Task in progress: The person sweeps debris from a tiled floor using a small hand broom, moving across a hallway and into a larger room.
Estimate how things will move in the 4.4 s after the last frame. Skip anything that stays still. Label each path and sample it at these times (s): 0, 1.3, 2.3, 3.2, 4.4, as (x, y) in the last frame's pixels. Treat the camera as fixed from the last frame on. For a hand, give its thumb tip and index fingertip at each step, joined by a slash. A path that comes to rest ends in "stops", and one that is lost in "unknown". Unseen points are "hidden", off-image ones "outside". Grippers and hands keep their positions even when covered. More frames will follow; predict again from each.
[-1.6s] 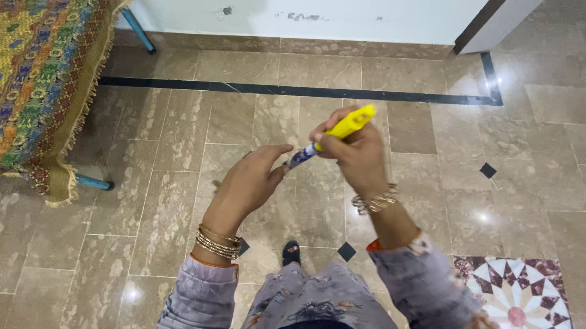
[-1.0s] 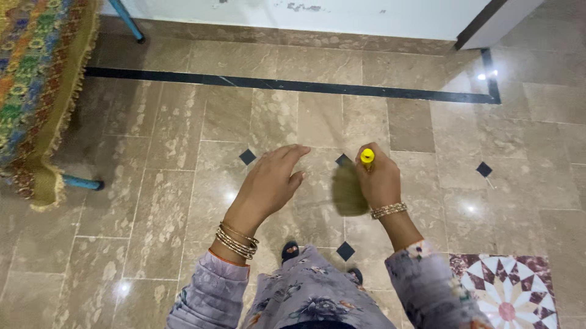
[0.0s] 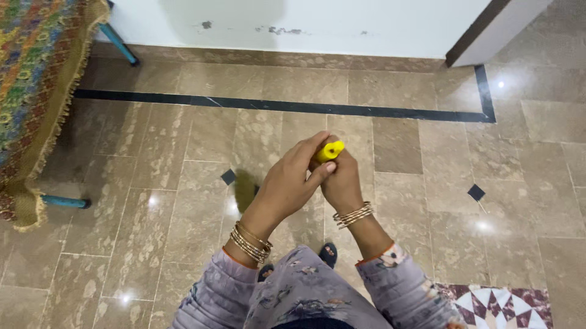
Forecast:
broom with blue-white handle and yellow tip: (320, 157) (305, 53) (316, 15) (375, 3) outside
left hand: (333, 166)/(325, 131) (298, 68)/(298, 39) (277, 46)/(282, 28) outside outside
right hand: (317, 157)/(314, 147) (314, 35)/(320, 28) (312, 16)/(316, 3) (369, 2)/outside outside

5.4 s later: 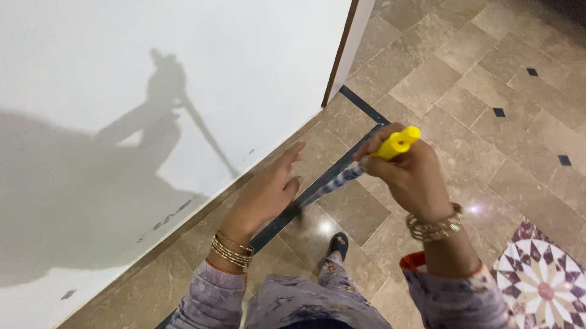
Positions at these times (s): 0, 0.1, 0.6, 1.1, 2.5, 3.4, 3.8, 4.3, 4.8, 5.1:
broom with blue-white handle and yellow tip: (341, 180) (332, 176) (342, 138) (402, 118) (482, 159) (433, 80) (416, 53) outside (445, 63) (479, 44)
left hand: (301, 181)/(301, 141) (314, 171)/(314, 134) (348, 142)/(347, 117) (376, 152)/(379, 125) (478, 184)/(482, 158) (437, 71)/(444, 51) (411, 46)/(417, 31) (420, 29)/(425, 17) (434, 41)/(442, 31) (454, 48)/(464, 36)
right hand: (364, 160)/(368, 152) (357, 149)/(361, 140) (368, 126)/(374, 118) (409, 115)/(411, 110) (483, 168)/(485, 161) (438, 77)/(445, 67) (427, 55)/(432, 51) (470, 10)/(480, 5) (454, 64)/(459, 59) (474, 59)/(481, 54)

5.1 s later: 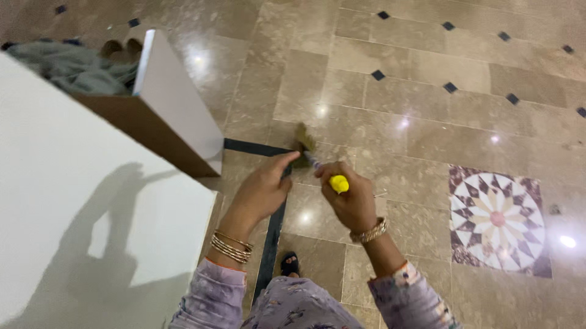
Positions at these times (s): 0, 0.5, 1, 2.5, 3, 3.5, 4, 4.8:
broom with blue-white handle and yellow tip: (317, 164) (324, 240) outside (366, 204) outside outside (489, 300) (555, 306)
left hand: (292, 180)/(295, 153) (322, 221)/(333, 196) outside (429, 268)/(486, 259) outside (440, 302)/(468, 290) (487, 298)/(512, 286) (527, 239)/(546, 221)
right hand: (323, 184)/(326, 179) (330, 241)/(332, 238) outside (434, 264)/(485, 269) outside outside outside (561, 311)/(573, 312)

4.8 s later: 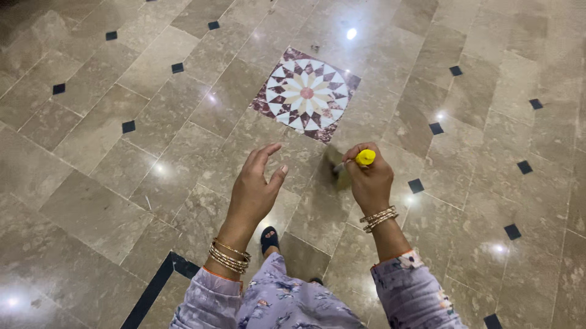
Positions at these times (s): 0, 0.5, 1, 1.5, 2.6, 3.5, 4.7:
broom with blue-white handle and yellow tip: (346, 164) (268, 139) (392, 74) (383, 93) outside (313, 3) (459, 37)
left hand: (285, 168)/(277, 144) (261, 109)/(256, 89) (306, 89)/(306, 69) (325, 85)/(322, 67) outside outside (479, 6)/(467, 18)
right hand: (350, 161)/(352, 157) (314, 126)/(322, 117) (437, 63)/(455, 45) (387, 82)/(390, 76) (427, 24)/(437, 13) (324, 13)/(317, 15) (438, 51)/(438, 51)

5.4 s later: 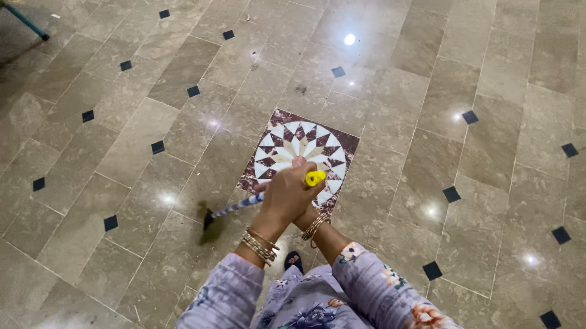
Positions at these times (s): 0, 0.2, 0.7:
broom with blue-white handle and yellow tip: (255, 199) (234, 193) (284, 188)
left hand: (327, 181)/(317, 173) (331, 166)/(314, 155) (296, 166)/(284, 179)
right hand: (275, 200)/(271, 188) (261, 200)/(260, 177) (290, 167)/(277, 170)

